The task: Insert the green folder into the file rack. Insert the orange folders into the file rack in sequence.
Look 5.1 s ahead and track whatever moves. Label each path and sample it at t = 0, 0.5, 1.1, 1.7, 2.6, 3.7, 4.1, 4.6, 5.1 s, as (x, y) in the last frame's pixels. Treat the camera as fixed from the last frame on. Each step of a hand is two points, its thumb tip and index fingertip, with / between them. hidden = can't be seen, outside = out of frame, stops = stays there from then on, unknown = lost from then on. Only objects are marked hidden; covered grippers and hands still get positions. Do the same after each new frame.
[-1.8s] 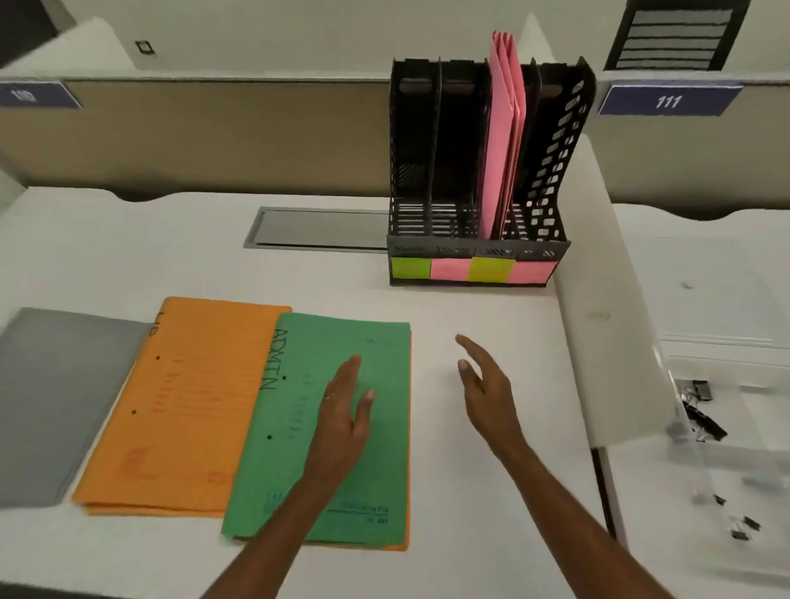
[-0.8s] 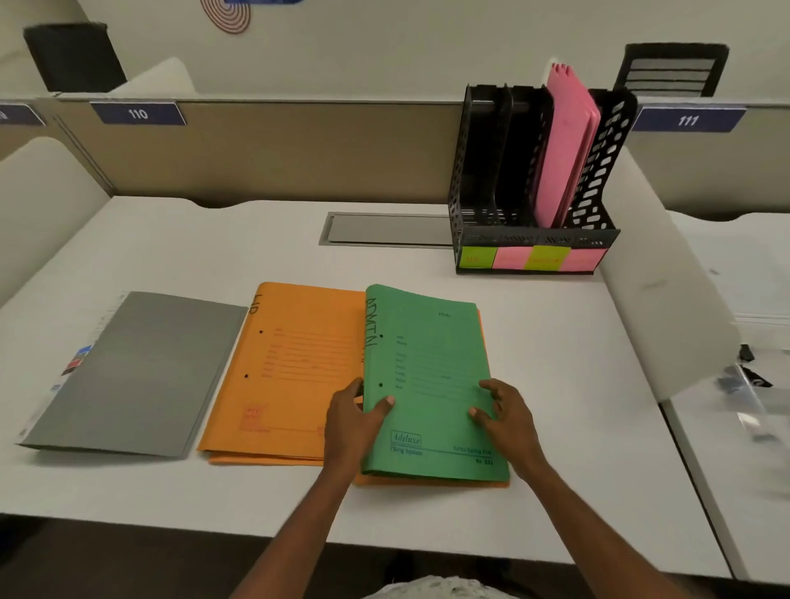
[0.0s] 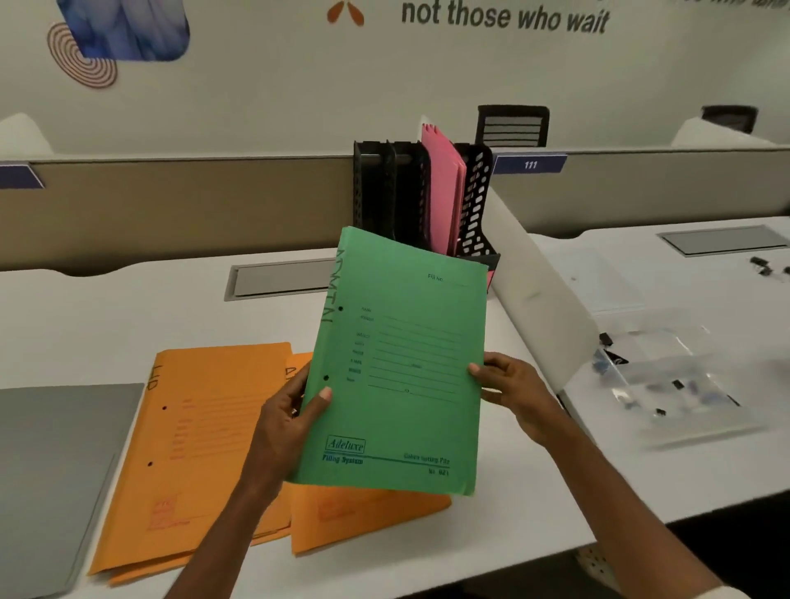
green folder: (397, 364) (569, 225) (560, 108) (514, 155) (507, 162) stops
orange ADMIN folder: (358, 506) (358, 506) (358, 506) (358, 506) (358, 506) (391, 399) (515, 257) (602, 108) (518, 132)
left hand: (335, 391)/(329, 355) (496, 338)/(474, 297) (511, 227)/(513, 191) (497, 251)/(494, 221) (381, 381)/(373, 359) (329, 410)/(327, 372) (416, 337)/(403, 308) (560, 260)/(554, 212) (499, 233)/(499, 199)
right hand: (476, 366)/(470, 359) (591, 274)/(590, 257) (546, 179)/(541, 174) (506, 218)/(512, 215) (446, 379)/(449, 369) (452, 396)/(448, 386) (571, 325)/(575, 315) (595, 206)/(600, 201) (520, 191)/(523, 186)

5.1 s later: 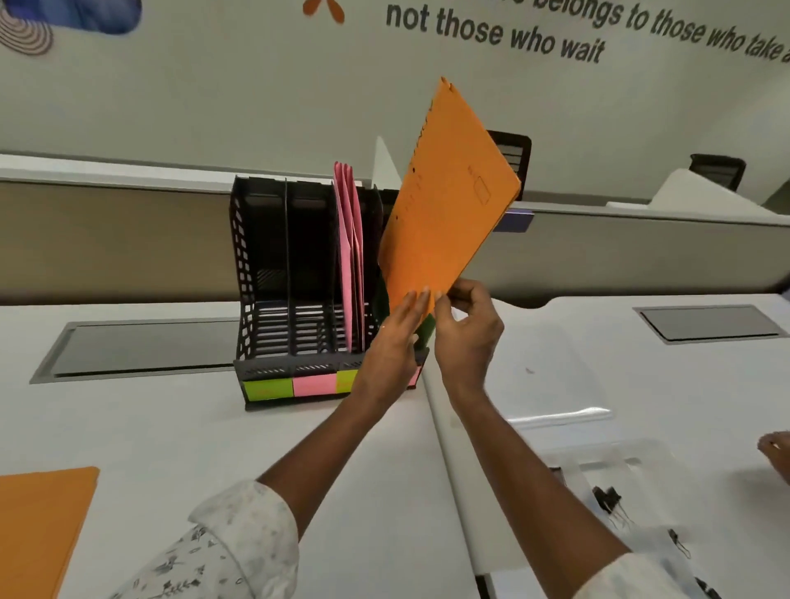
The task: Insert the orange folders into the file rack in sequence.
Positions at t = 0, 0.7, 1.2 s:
orange ADMIN folder: (444, 204) (407, 250) (405, 263)
left hand: (417, 336)/(421, 289) (407, 340)/(408, 298) (363, 398)/(368, 356)
right hand: (443, 289)/(450, 281) (429, 310)/(433, 301) (406, 382)/(409, 359)

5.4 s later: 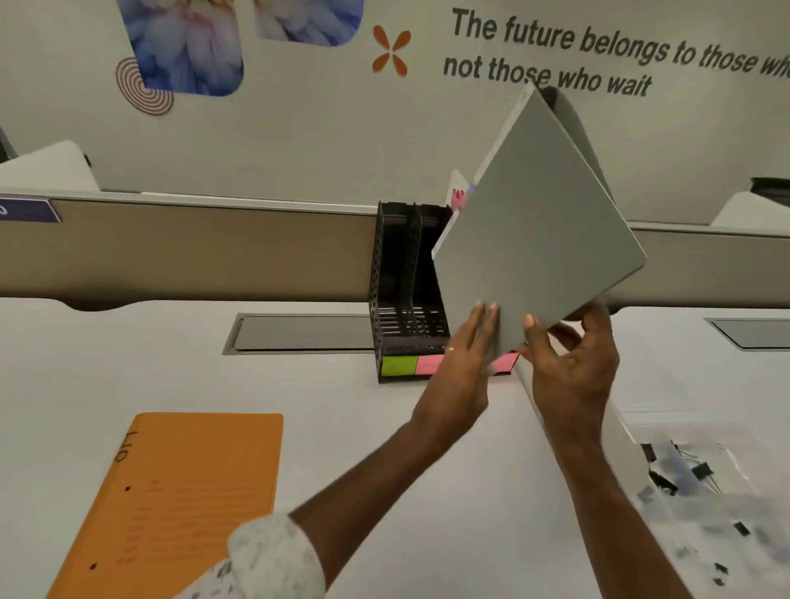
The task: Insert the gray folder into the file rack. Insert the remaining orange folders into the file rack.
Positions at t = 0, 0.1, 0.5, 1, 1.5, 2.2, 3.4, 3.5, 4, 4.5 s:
gray folder: (533, 228) (537, 205) (478, 200) (457, 233) (439, 247) (446, 271) stops
orange HR folder: (179, 506) (179, 506) (179, 506) (179, 506) (179, 506) (179, 506) (186, 539) (184, 535) (234, 509) (304, 478)
left hand: (488, 365)/(489, 304) (481, 339)/(487, 281) (458, 311)/(455, 261) (452, 322)/(442, 285) (446, 319)/(440, 276) (380, 404)/(371, 370) (68, 597)/(62, 564) (66, 595)/(60, 555) outside/(63, 550) (163, 504)/(178, 456)
right hand: (526, 316)/(556, 293) (523, 294)/(554, 268) (476, 269)/(494, 256) (459, 282)/(488, 256) (463, 252)/(462, 232) (411, 391)/(413, 358) (211, 589)/(251, 547) (214, 582)/(250, 546) (266, 516)/(294, 501) (387, 482)/(400, 462)

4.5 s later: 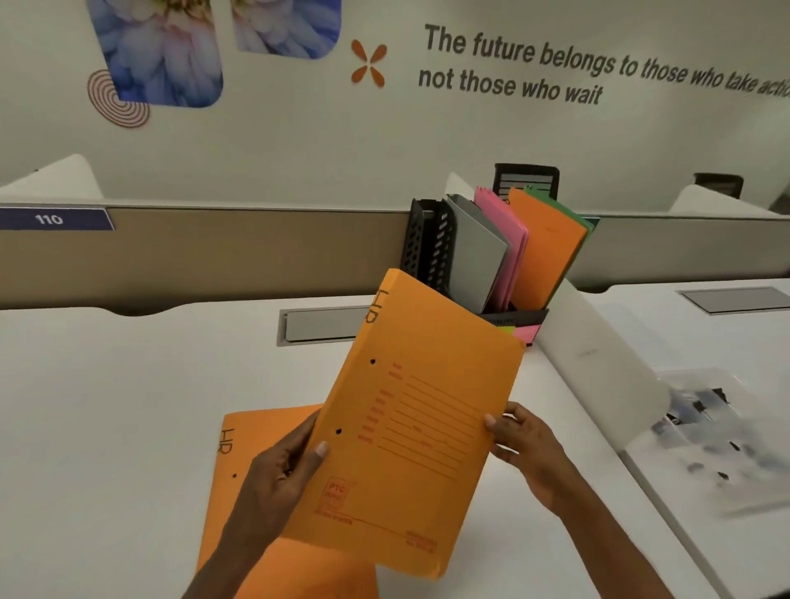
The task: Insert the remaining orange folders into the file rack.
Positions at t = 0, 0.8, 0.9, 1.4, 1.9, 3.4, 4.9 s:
orange HR folder: (407, 426) (523, 190) (504, 197) (461, 232) (452, 247) stops
orange HR folder: (259, 482) (259, 482) (259, 482) (259, 482) (259, 482) (322, 480) (501, 193)
left hand: (326, 440)/(330, 402) (506, 285)/(496, 249) (493, 282)/(484, 250) (480, 292)/(475, 281) (437, 328)/(434, 304) (254, 487)/(246, 441) (479, 289)/(481, 249)
right hand: (492, 412)/(489, 402) (533, 255)/(547, 243) (517, 255)/(528, 243) (478, 270)/(480, 270) (465, 342)/(463, 338) (384, 465)/(377, 461) (518, 260)/(533, 250)

